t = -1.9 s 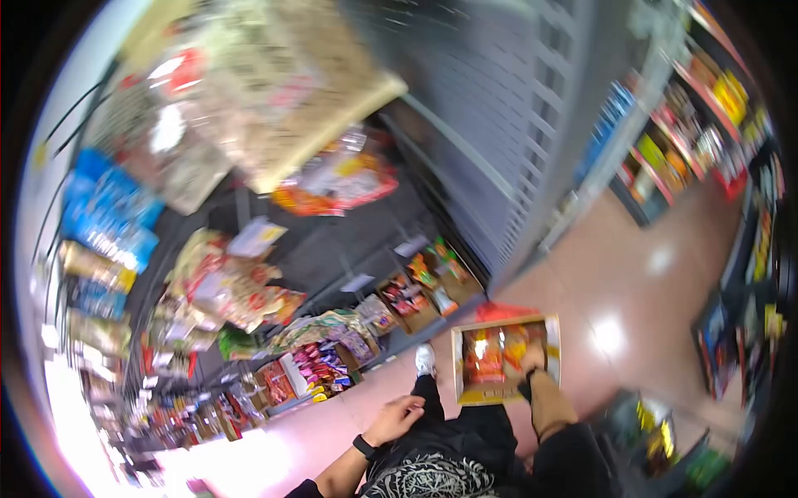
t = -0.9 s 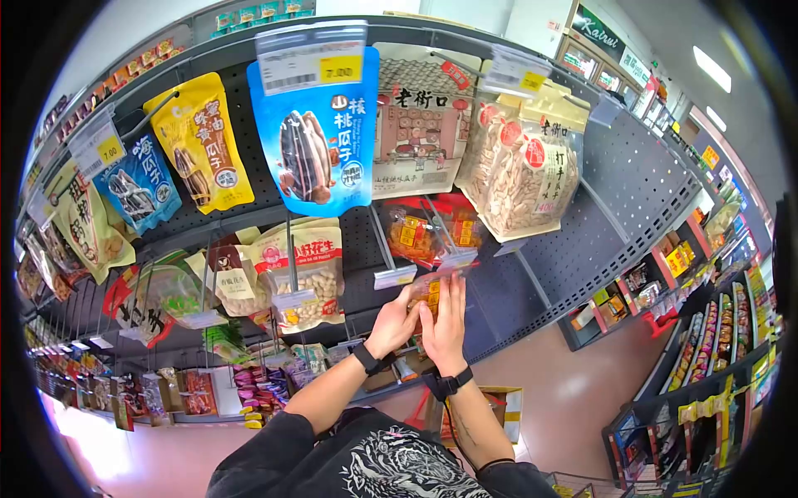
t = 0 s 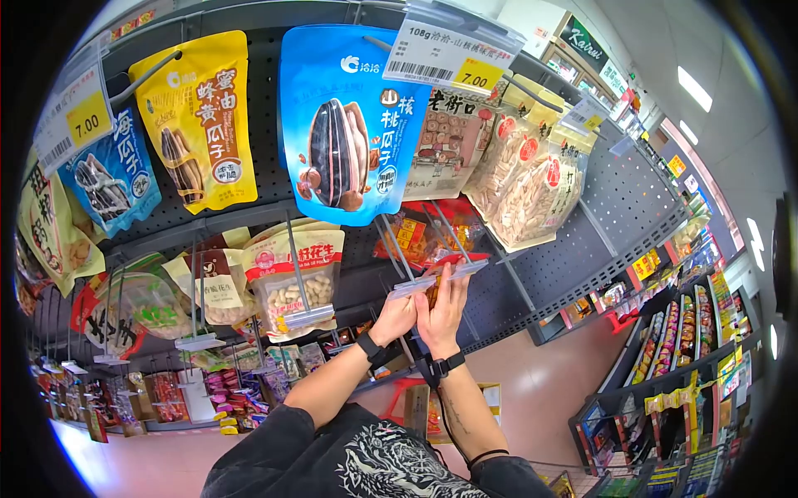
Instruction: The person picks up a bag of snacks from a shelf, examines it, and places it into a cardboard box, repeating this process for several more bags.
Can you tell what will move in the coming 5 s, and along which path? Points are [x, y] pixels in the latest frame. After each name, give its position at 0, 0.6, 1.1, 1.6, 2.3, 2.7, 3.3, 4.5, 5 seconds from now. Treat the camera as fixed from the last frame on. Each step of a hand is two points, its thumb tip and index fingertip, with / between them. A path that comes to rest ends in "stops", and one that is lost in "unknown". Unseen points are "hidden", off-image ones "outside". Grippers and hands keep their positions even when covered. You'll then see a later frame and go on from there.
red and orange snack bag: [441, 276] [410, 236] stops
red and orange snack bag: hidden hidden [472, 392] [477, 391] [491, 395] [424, 322] [429, 340] [433, 290] [429, 285]
left hand: [422, 290]/[432, 278] [412, 259]/[405, 252] [412, 405]/[411, 400] [435, 434]/[433, 430] [471, 409]/[473, 380] [419, 336]/[419, 323] [414, 336]/[413, 311] [423, 307]/[423, 285] [425, 301]/[421, 279]
right hand: [417, 293]/[448, 264] [398, 252]/[416, 224] [454, 419]/[457, 415] [468, 398]/[478, 388] [505, 399]/[505, 397] [440, 368]/[467, 339] [433, 360]/[432, 333] [423, 296]/[452, 269] [423, 291]/[450, 263]

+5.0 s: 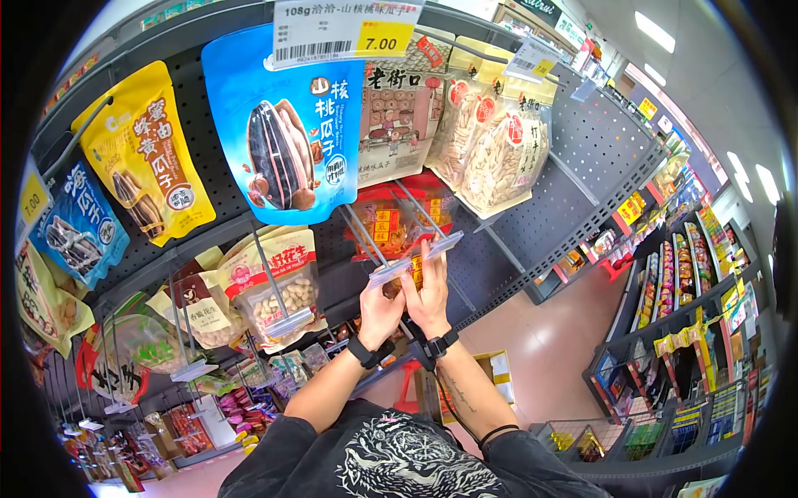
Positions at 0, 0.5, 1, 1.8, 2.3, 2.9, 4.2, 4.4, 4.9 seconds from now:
red and orange snack bag: [409, 266] [379, 225] stops
red and orange snack bag: [441, 391] [441, 391] [441, 391] [451, 379] [490, 356] [454, 269] [435, 216] [420, 204] [429, 216]
left hand: [406, 284]/[398, 262] [386, 284]/[371, 262] [470, 396]/[469, 389] [466, 401]/[462, 401] [505, 403]/[512, 397] [447, 296]/[438, 267] [437, 264]/[427, 238] [446, 305]/[440, 278] [465, 397]/[464, 390]
right hand: [402, 274]/[425, 241] [380, 242]/[389, 210] [491, 426]/[490, 422] [512, 420]/[514, 413] [498, 365]/[495, 355] [449, 278]/[462, 254] [433, 228]/[448, 202] [423, 215]/[435, 185] [494, 422]/[493, 418]

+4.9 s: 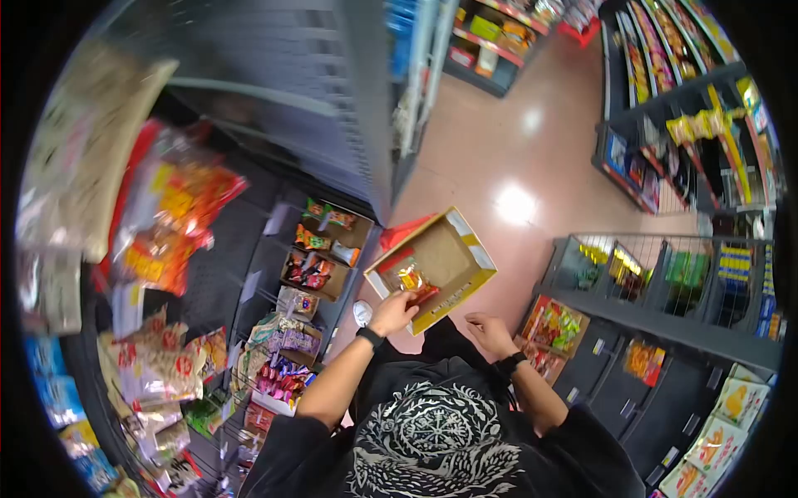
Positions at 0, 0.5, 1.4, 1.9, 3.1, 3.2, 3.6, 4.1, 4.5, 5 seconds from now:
red and orange snack bag: [409, 278] [404, 275] [305, 285] [189, 226] [196, 235] [196, 239] [187, 200] [201, 254] [190, 287] [175, 284]
left hand: [415, 308]/[413, 296] [425, 284]/[430, 277] [299, 341]/[256, 308] [196, 283]/[170, 259] [203, 275]/[171, 256] [202, 273]/[171, 255] [190, 266]/[174, 246] [215, 319]/[177, 300] [199, 328]/[164, 318] [192, 325]/[168, 316]
right hand: [469, 325]/[467, 317] [496, 338]/[493, 332] [334, 309]/[328, 267] [174, 274]/[156, 225] [170, 245]/[148, 197] [166, 255]/[147, 210] [168, 241]/[154, 202] [190, 312]/[169, 270] [179, 329]/[157, 292] [161, 329]/[133, 297]

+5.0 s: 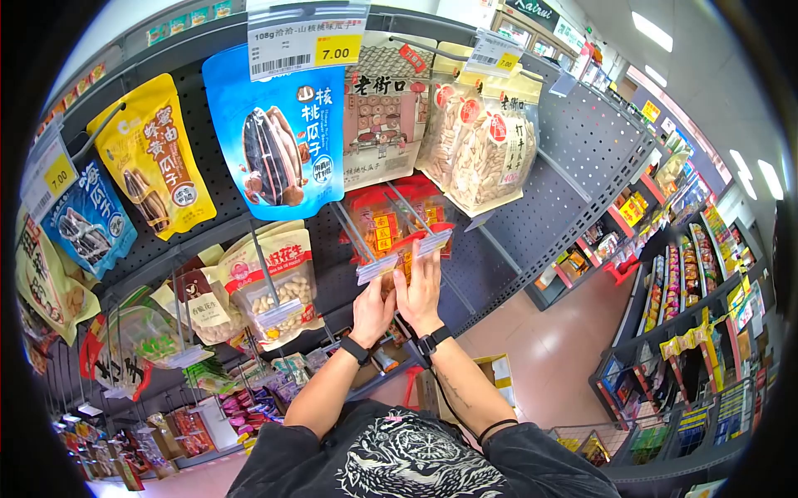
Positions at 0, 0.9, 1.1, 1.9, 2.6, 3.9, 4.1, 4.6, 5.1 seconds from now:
yellow cardboard box: [471, 390] [471, 390] [471, 390] [474, 386] [493, 406] [521, 465] [526, 459] [532, 442] [509, 477]
red and orange snack bag: [403, 263] [402, 262] [403, 261] [386, 244] [386, 244] hidden hidden hidden hidden
left hand: [393, 291]/[387, 271] [395, 299]/[384, 272] [394, 292]/[384, 267] [421, 370]/[427, 356] [635, 486]/[638, 489] [551, 413]/[551, 412] [529, 382]/[527, 381] [541, 379]/[540, 379] [542, 413]/[541, 412]
right hand: [395, 271]/[417, 240] [394, 273]/[409, 241] [396, 268]/[410, 238] [443, 376]/[452, 367] [484, 440]/[484, 443] [522, 465]/[511, 467] [534, 448]/[519, 453] [534, 430]/[520, 436] [515, 453]/[500, 456]

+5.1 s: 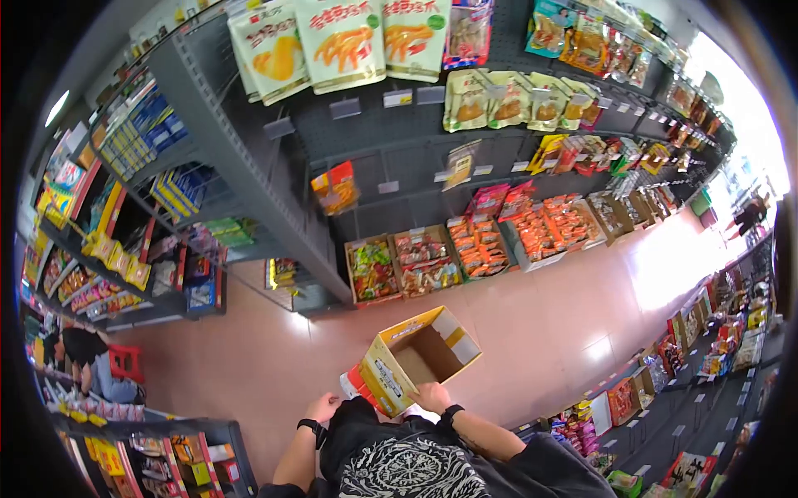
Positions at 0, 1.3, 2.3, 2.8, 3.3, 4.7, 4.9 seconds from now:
yellow cardboard box: [418, 359] [535, 289] [594, 257] stops
cream chicken snack pouch: [466, 102] [466, 102] [466, 102] [466, 103] [483, 125] [598, 258] [601, 250]
left hand: [337, 401]/[334, 396] [414, 268]/[414, 266] [499, 197]/[494, 193] [458, 101]/[450, 99] [470, 108]/[467, 108] [559, 203]/[558, 202] [548, 204]/[546, 203]
right hand: [407, 394]/[419, 395] [511, 322]/[511, 322] [561, 229]/[562, 227] [482, 112]/[488, 96] [507, 123]/[508, 127] [607, 256]/[606, 255] [612, 256]/[612, 253]

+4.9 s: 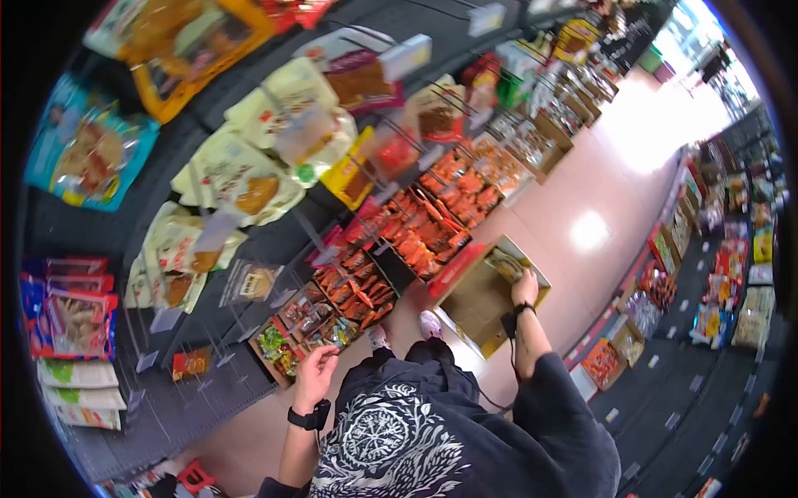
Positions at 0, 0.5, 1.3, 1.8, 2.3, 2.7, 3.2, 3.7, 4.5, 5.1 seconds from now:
cream chicken snack pouch: [165, 286] [165, 286] [188, 372] [287, 351] [499, 284] [498, 273] stops
cream chicken snack pouch: hidden hidden [161, 279] [161, 279] [161, 279] [161, 279] [161, 279] [161, 279] [190, 332] [283, 357]
left hand: [334, 358]/[333, 349] [196, 330]/[187, 326] [193, 393]/[194, 392] [273, 366]/[272, 355] [354, 346]/[357, 337] [326, 362]/[327, 354] [245, 354]/[247, 347] [174, 316]/[166, 312] [180, 354]/[178, 343] [271, 374]/[267, 358]
right hand: [523, 280]/[523, 270] [237, 324]/[224, 302] [198, 379]/[197, 366] [294, 348]/[286, 333] [514, 290]/[517, 285] [510, 246]/[511, 235] unknown

